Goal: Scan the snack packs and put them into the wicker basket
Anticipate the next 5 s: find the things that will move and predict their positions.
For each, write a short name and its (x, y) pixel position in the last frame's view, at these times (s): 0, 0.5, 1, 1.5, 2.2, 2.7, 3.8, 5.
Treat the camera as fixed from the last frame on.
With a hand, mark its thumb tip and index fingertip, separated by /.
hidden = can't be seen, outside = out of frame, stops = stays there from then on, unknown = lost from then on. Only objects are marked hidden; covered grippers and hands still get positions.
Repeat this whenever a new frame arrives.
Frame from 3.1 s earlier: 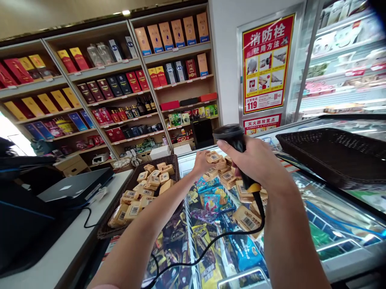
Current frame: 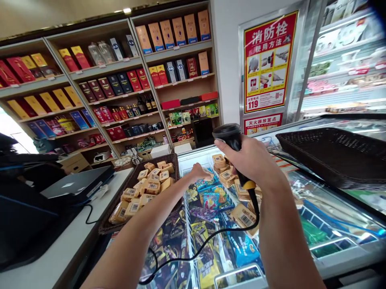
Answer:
black and yellow barcode scanner: (234, 146) (202, 168) (186, 184) (185, 187) (222, 158) (219, 156) (181, 181) (225, 154)
tan snack pack: (206, 173) (166, 186) (152, 195) (155, 194) hidden hidden hidden hidden
tan snack pack: (245, 218) (245, 218) (245, 218) (245, 218) (245, 218) (249, 217) (162, 184) (166, 183)
left hand: (211, 178)/(205, 167) (166, 199)/(167, 175) (153, 211)/(156, 184) (155, 209)/(159, 182) (204, 202)/(204, 189) (261, 241)/(239, 197) (156, 199)/(162, 172) (168, 182)/(169, 174)
right hand: (217, 142)/(225, 149) (184, 173)/(203, 182) (169, 199)/(195, 199) (167, 206)/(188, 202) (201, 161)/(216, 166) (200, 159)/(214, 165) (163, 195)/(187, 196) (206, 155)/(222, 166)

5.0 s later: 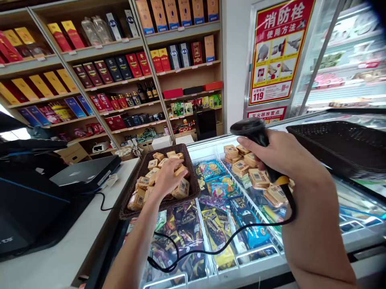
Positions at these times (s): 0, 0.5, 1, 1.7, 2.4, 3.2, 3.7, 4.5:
black and yellow barcode scanner: (257, 140) (273, 136) (263, 135) (211, 164) (237, 147) (267, 134) (236, 151) (216, 168)
tan snack pack: (231, 151) (231, 151) (208, 155) (170, 162) (156, 164) hidden hidden hidden
tan snack pack: hidden hidden hidden hidden hidden (240, 165) (195, 159) (142, 173)
left hand: (186, 170)/(185, 162) (240, 156)/(226, 143) unknown
right hand: (237, 140)/(250, 152) (257, 129)/(263, 140) (249, 132)/(256, 142) (195, 166)/(215, 178) (223, 150)/(234, 160) (250, 130)/(256, 140) (219, 156)/(233, 165) (199, 174)/(216, 181)

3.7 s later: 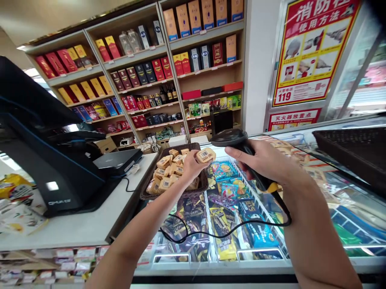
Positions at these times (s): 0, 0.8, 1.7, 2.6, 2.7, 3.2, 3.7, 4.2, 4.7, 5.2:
black and yellow barcode scanner: (239, 149) (220, 161) (228, 153) (357, 197) (361, 202) (291, 214) (235, 217) (274, 229) outside (279, 234)
tan snack pack: (206, 155) (159, 163) (171, 155) hidden hidden hidden hidden hidden hidden hidden
tan snack pack: hidden hidden hidden (270, 175) (270, 175) (238, 175) (186, 166) (194, 157) hidden hidden
tan snack pack: hidden hidden hidden hidden hidden hidden (294, 204) (294, 204) (301, 196) (231, 181)
left hand: (209, 164)/(201, 154) (164, 170)/(157, 163) (177, 157)/(172, 154) (287, 184)/(267, 172) (287, 183)/(264, 169) (240, 186)/(236, 163) (189, 177)/(182, 160) (200, 162)/(198, 155) (300, 210)/(285, 190) (227, 189)/(225, 173)
right hand: (223, 151)/(237, 161) (205, 164)/(220, 173) (214, 157)/(229, 168) (325, 185)/(337, 205) (328, 190)/(340, 210) (271, 208)/(282, 222) (217, 216)/(231, 229) (256, 224)/(262, 235) (380, 259)/outside (262, 229)/(269, 243)

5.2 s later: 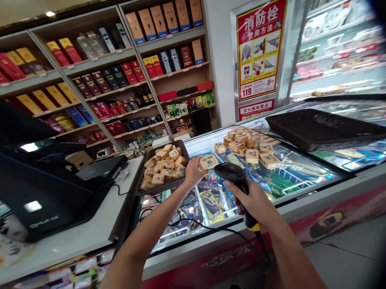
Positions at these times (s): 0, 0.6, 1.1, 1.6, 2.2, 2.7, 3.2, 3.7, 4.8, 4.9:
black and yellow barcode scanner: (236, 183) (211, 193) (218, 191) (284, 175) (283, 177) (224, 181) (199, 159) (214, 157) (277, 163) (261, 163)
tan snack pack: (209, 162) (176, 169) (157, 157) hidden hidden hidden hidden hidden hidden hidden
tan snack pack: (252, 156) (252, 156) (252, 156) (252, 156) (242, 155) (206, 165) (161, 161) (152, 161) stops
tan snack pack: hidden hidden hidden hidden hidden (265, 163) (265, 163) (265, 163) (245, 154) (229, 155)
left hand: (208, 171)/(205, 159) (179, 177)/(173, 166) (164, 160)/(157, 157) (240, 157)/(236, 151) (245, 165)/(241, 151) (206, 173)/(208, 160) (165, 168)/(161, 157) (156, 164)/(148, 157) (242, 166)/(239, 148) (228, 166)/(226, 149)
right hand: (226, 182)/(233, 192) (200, 194)/(212, 205) (206, 192)/(215, 202) (271, 171)/(276, 184) (270, 171)/(276, 183) (213, 181)/(222, 190) (190, 162)/(197, 164) (206, 163)/(213, 165) (269, 166)/(271, 168) (254, 168)/(258, 171)

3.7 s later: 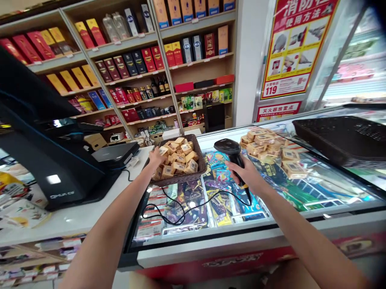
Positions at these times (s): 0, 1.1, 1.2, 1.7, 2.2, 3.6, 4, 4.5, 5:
black and yellow barcode scanner: (233, 157) (312, 174) (292, 171) (218, 172) (206, 175) (307, 174) (306, 171) (281, 169) (241, 171)
tan snack pack: (294, 169) (268, 158) (250, 156) (195, 159) (184, 163) hidden hidden hidden hidden
tan snack pack: hidden hidden hidden hidden hidden (259, 137) (254, 141) (234, 146) (210, 151)
left hand: (166, 155)/(159, 147) (260, 170)/(259, 150) (243, 168)/(243, 149) (197, 168)/(196, 150) (187, 172)/(185, 154) (266, 141)/(256, 133) (264, 143)/(262, 136) (232, 152)/(233, 140) (208, 158)/(207, 147)
right hand: (224, 162)/(231, 165) (302, 176)/(302, 179) (283, 176)/(284, 179) (212, 183)/(221, 183) (200, 188)/(205, 183) (297, 176)/(297, 181) (295, 173)/(296, 177) (271, 172)/(271, 175) (232, 177)/(235, 180)

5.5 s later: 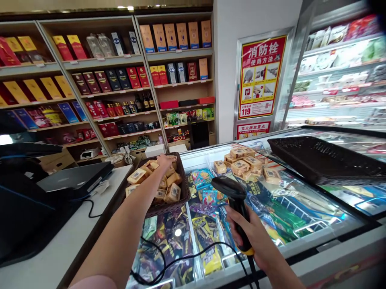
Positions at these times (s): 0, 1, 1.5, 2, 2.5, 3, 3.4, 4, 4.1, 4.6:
black and yellow barcode scanner: (235, 200) (273, 210) (231, 233) (233, 234) (237, 217) (261, 212) (289, 219) (244, 220) (241, 222) (232, 225)
tan snack pack: (220, 167) (219, 171) (189, 191) (190, 194) (171, 157) hidden hidden hidden hidden hidden
tan snack pack: (240, 167) (240, 167) (240, 167) (240, 167) (240, 167) (240, 167) (234, 164) (205, 182) (199, 185) (195, 186)
right hand: (226, 207)/(231, 214) (263, 217)/(264, 217) (220, 250)/(227, 244) (223, 249)/(229, 244) (230, 230)/(232, 232) (253, 218)/(251, 222) (282, 222)/(278, 226) (234, 234)/(238, 234) (229, 235)/(232, 233) (221, 239)/(228, 242)

